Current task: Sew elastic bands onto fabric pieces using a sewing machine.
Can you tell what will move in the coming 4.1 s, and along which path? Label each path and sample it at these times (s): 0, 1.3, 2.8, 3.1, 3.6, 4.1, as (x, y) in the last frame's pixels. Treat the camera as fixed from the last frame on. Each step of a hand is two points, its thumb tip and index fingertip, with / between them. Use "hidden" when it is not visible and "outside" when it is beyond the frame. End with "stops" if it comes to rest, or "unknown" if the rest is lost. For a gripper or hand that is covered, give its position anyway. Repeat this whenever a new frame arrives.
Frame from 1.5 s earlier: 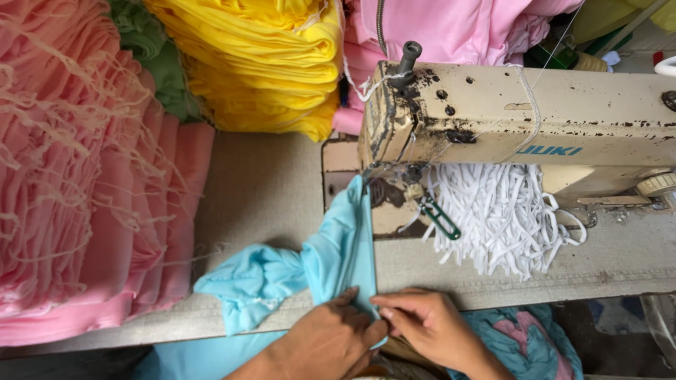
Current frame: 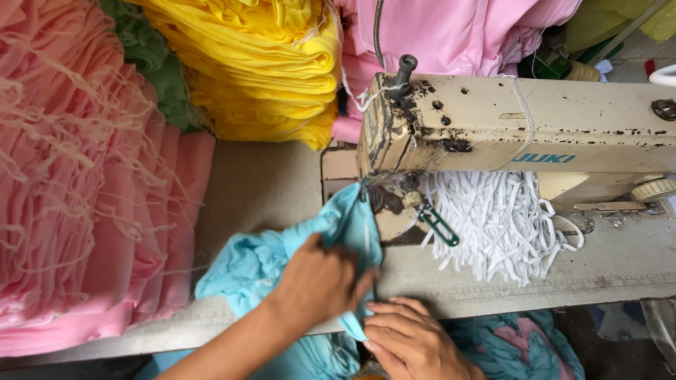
light blue fabric piece: (301, 251) (296, 238) (263, 172) stops
light blue fabric piece: hidden hidden (296, 334) (295, 327) (262, 349) outside
left hand: (373, 276)/(347, 273) (351, 271)/(368, 250) (276, 312)/(278, 308) (276, 311)/(268, 307) (201, 337)/(212, 331) outside
right hand: (369, 340)/(367, 338) (366, 317)/(366, 319) (302, 315)/(327, 319) (301, 311)/(326, 312) (317, 330)/(321, 305) outside

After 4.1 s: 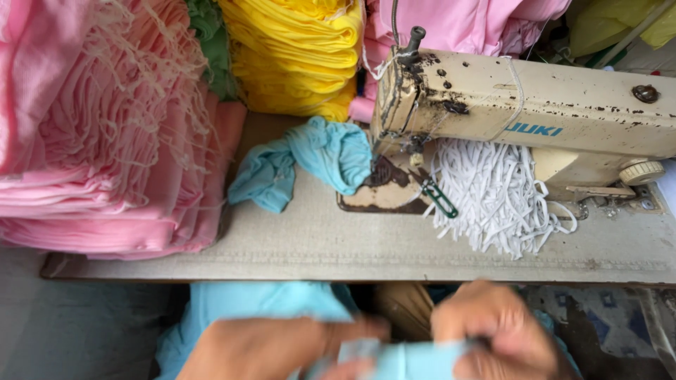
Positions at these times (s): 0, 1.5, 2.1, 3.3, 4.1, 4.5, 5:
light blue fabric piece: (407, 361) (382, 274) stops
white elastic band: hidden (410, 261) (320, 266) (371, 324) (380, 286) stops
left hand: (357, 325)/(363, 314) (378, 275)/(392, 255) (193, 270)/(188, 266) (379, 270)/(386, 248) (374, 221)/(371, 216) (374, 220)/(371, 211) (373, 218)/(371, 190)
right hand: (448, 341)/(462, 354) (422, 265)/(412, 253) (472, 262)/(472, 252) (381, 266)/(378, 262) (384, 223)/(386, 220) (385, 224)/(386, 215) (383, 224)/(381, 216)

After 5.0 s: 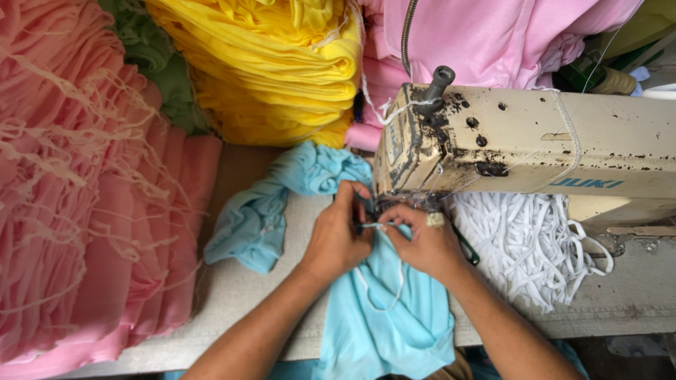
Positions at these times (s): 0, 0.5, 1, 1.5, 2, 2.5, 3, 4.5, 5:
light blue fabric piece: (387, 306) (387, 307) (392, 312) (406, 310) (385, 303) (349, 301) (349, 302) (289, 283) (275, 279)
white elastic band: (380, 298) (381, 280) (383, 278) (410, 268) (398, 255) (375, 251) (380, 247) hidden hidden
green thread snips: (469, 251) (469, 251) (469, 251) (469, 251) (484, 250) hidden hidden (445, 218) (445, 218)
left hand: (370, 228)/(366, 198) (357, 235)/(370, 226) (366, 221)/(374, 219) (416, 247)/(391, 203) (398, 241)/(393, 213) (372, 240)/(383, 230) (375, 239)/(396, 222) (374, 373)/(378, 347) (357, 282)/(378, 260)
right hand: (380, 230)/(378, 222) (404, 234)/(383, 228) (402, 233)/(384, 225) (610, 237)/(613, 230) (456, 241)/(459, 223) (427, 233)/(436, 221) (432, 226)/(440, 214) (382, 333)/(371, 311) (381, 335)/(371, 332)

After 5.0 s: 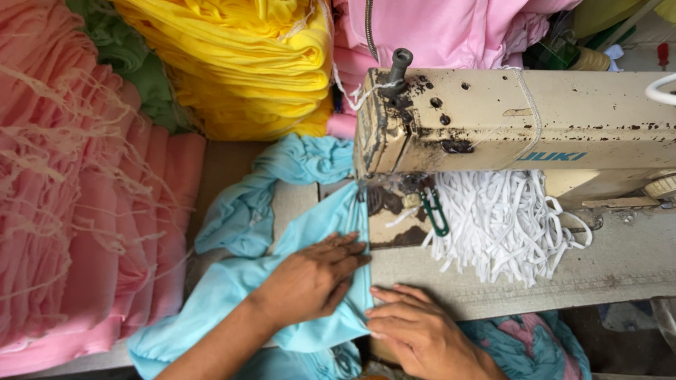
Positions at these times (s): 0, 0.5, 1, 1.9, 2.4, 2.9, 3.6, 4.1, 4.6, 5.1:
light blue fabric piece: (264, 280) (286, 254) (285, 234) (274, 278) (267, 264) (297, 217) (269, 262) (277, 282) (270, 264) (277, 230)
white elastic band: hidden (353, 243) (347, 251) (335, 266) (354, 285) (338, 233) (366, 248) (360, 273) (354, 298) (344, 230)
left hand: (351, 279)/(371, 256) (340, 223)/(351, 205) (341, 288)/(339, 274) (374, 348)/(365, 330) (350, 259)/(367, 239) (319, 248)/(319, 231) (363, 311)/(366, 299) (369, 354)/(363, 334) (349, 268)/(367, 244) (340, 264)/(319, 264)
right hand: (377, 330)/(368, 327) (372, 250)/(364, 249) (361, 275)/(359, 253) (382, 331)/(377, 327) (376, 297)/(364, 292) (364, 232)/(352, 220) (385, 314)/(379, 325) (384, 333)/(370, 330) (374, 308)/(364, 305) (369, 235)/(356, 217)

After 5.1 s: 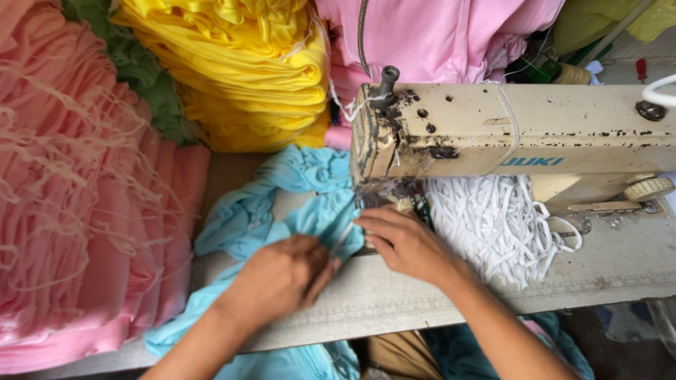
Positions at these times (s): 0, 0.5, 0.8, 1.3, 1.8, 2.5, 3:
light blue fabric piece: (280, 237) (279, 274) (278, 277) (277, 257) (284, 260) (281, 264) (268, 217)
left hand: (340, 269)/(320, 270) (371, 291)/(343, 294) (350, 286)/(370, 265) (344, 248)/(367, 222) (358, 323)/(340, 322) (348, 292)/(367, 265) (340, 216)/(347, 201)
right hand: (367, 242)/(355, 225) (370, 355)/(367, 351) (376, 360)/(371, 356) (374, 293)/(367, 290) (371, 305)/(358, 296) (375, 328)/(372, 325) (359, 255)/(352, 251)

